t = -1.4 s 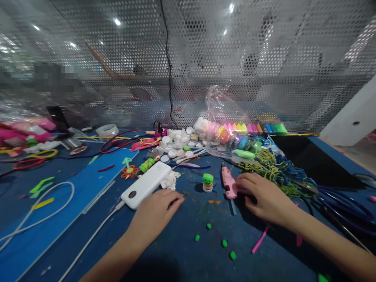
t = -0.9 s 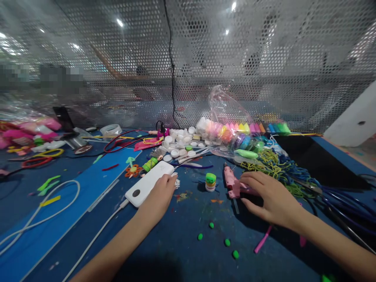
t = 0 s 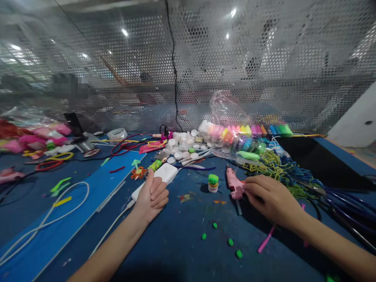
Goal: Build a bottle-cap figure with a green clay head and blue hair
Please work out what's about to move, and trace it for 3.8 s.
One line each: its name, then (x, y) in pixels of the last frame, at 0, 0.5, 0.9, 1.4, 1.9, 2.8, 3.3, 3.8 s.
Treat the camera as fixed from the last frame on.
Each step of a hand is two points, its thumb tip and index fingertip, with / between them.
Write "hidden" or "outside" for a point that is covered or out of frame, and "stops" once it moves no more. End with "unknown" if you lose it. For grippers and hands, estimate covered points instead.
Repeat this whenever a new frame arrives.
crumpled white tissue: (173, 189) (176, 192) (166, 202) hidden hidden (181, 164) hidden hidden
black smartphone: (374, 237) (374, 237) (374, 237) (374, 237) (374, 237) (374, 237) outside (362, 217)
left hand: (152, 172)/(151, 193) (158, 169)/(182, 168) (166, 172)/(168, 191) (182, 155)/(177, 177) (189, 136)/(191, 150) (193, 152)/(190, 156) unknown
right hand: (248, 191)/(244, 191) (258, 216)/(248, 216) (279, 207)/(278, 186) (335, 208)/(351, 186) outside (367, 220)/outside (374, 246)/outside (351, 229)/(366, 207)

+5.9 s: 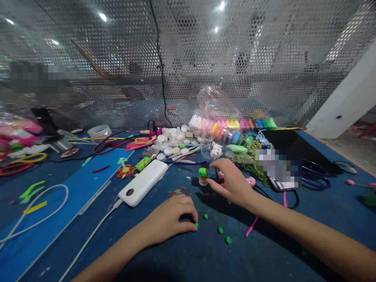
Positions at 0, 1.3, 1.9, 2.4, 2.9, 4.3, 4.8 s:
bottle-cap figure with green clay head: (203, 176) (213, 189) (213, 193) (212, 196) stops
small green clay ball: (197, 225) (191, 194) (191, 197) (193, 200) (194, 203) stops
left hand: (200, 230)/(199, 227) (191, 194)/(193, 191) (190, 199)/(191, 194) (196, 205)/(194, 200) (196, 203)/(196, 202) (194, 200)/(196, 199) (197, 207)/(194, 199)
right hand: (208, 181)/(207, 170) (212, 197)/(209, 179) (208, 203)/(212, 182) (207, 207)/(210, 181) (207, 208)/(210, 186) stops

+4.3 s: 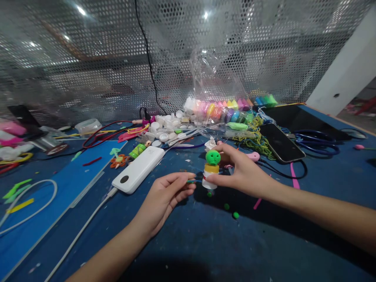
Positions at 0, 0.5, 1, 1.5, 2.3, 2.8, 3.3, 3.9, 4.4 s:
bottle-cap figure with green clay head: (211, 169) (211, 170) (211, 169) (212, 169) (211, 170) (212, 171) (212, 169) (211, 177) (209, 194)
left hand: (191, 175)/(194, 176) (196, 183)/(193, 176) (197, 185)/(192, 179) (190, 179)/(192, 174) (194, 183)/(194, 180) (196, 184)/(195, 183) (196, 179)/(197, 179) (195, 181)/(196, 181) (193, 198)/(191, 194)
right hand: (207, 179)/(209, 159) (207, 180)/(208, 159) (207, 179)/(209, 158) (207, 178)/(209, 158) (208, 181)/(209, 160) (207, 181)/(210, 160) (207, 179)/(211, 163) (204, 177)/(208, 174) (202, 186)/(206, 190)

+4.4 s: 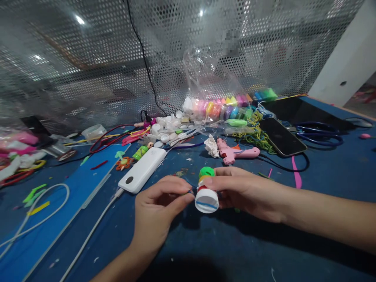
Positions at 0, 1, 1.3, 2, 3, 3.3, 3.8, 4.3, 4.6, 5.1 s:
bottle-cap figure with green clay head: (206, 190) (205, 197) (206, 194) (209, 183) (207, 200) (211, 196) (200, 189) (188, 188) (193, 190) (204, 196)
small green clay ball: hidden (182, 195) (184, 192) (190, 185) hidden hidden hidden (209, 204) hidden hidden
left hand: (192, 194)/(189, 191) (191, 196)/(187, 192) (188, 191)/(196, 189) (199, 203)/(203, 191) (200, 222)/(209, 225) (211, 214)/(213, 219) (206, 205)/(204, 182) (195, 193)/(187, 170) (191, 201)/(199, 173) (206, 202)/(206, 185)
right hand: (199, 183)/(205, 186) (198, 187)/(203, 198) (199, 183)/(204, 194) (206, 173)/(208, 181) (198, 199)/(206, 191) (205, 207)/(203, 178) (192, 204)/(189, 161) (206, 206)/(201, 201) (206, 202)/(194, 190) (207, 210)/(206, 213)

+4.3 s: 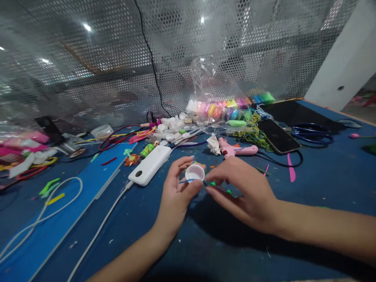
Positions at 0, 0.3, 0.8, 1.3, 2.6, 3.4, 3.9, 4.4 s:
bottle-cap figure with green clay head: (194, 175) (198, 176) (208, 182) (208, 182) (213, 197) (215, 199) (212, 199) (211, 198)
small green clay ball: (213, 184) hidden hidden hidden (212, 182) (225, 206) (226, 202) (225, 203)
small green clay ball: hidden hidden hidden hidden hidden hidden (231, 179) (216, 181)
left hand: (201, 178)/(193, 160) (198, 182)/(203, 164) (209, 188)/(209, 174) (209, 187)/(206, 176) (211, 187)/(213, 192) (221, 188)/(220, 197) (224, 178)/(224, 183) (217, 177)/(214, 176)
right hand: (211, 186)/(206, 181) (210, 183)/(200, 175) (211, 191)/(210, 195) (219, 184)/(220, 189) (217, 187)/(219, 192) (236, 195)/(237, 196) (231, 183)/(230, 181) (221, 183)/(217, 184)

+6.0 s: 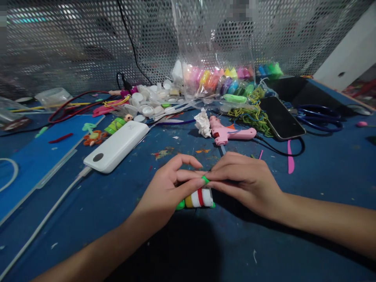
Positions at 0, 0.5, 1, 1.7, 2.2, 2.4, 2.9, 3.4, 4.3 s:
bottle-cap figure with green clay head: (196, 199) (193, 201) (195, 202) (203, 193) (214, 196) (214, 195) (214, 190) (217, 186) (218, 182)
small green clay ball: (213, 205) hidden hidden hidden (220, 167) (219, 165) (218, 163) (219, 159) (222, 158)
small green clay ball: (205, 179) (205, 179) (204, 183) (194, 184) (186, 185) (189, 177) (190, 180) (197, 174) hidden
left hand: (208, 178)/(198, 169) (205, 182)/(209, 173) (204, 184)/(211, 183) (198, 175)/(208, 173) (201, 188)/(197, 186) (195, 178)/(203, 173) (199, 182)/(198, 179) (191, 173)/(207, 165) (193, 176)/(203, 174)
right hand: (209, 187)/(203, 186) (209, 181)/(206, 185) (207, 190)/(204, 178) (202, 205)/(206, 178) (207, 196)/(211, 170) (205, 192)/(210, 167) (205, 191)/(211, 165) (208, 185)/(213, 163) (211, 183)/(215, 159)

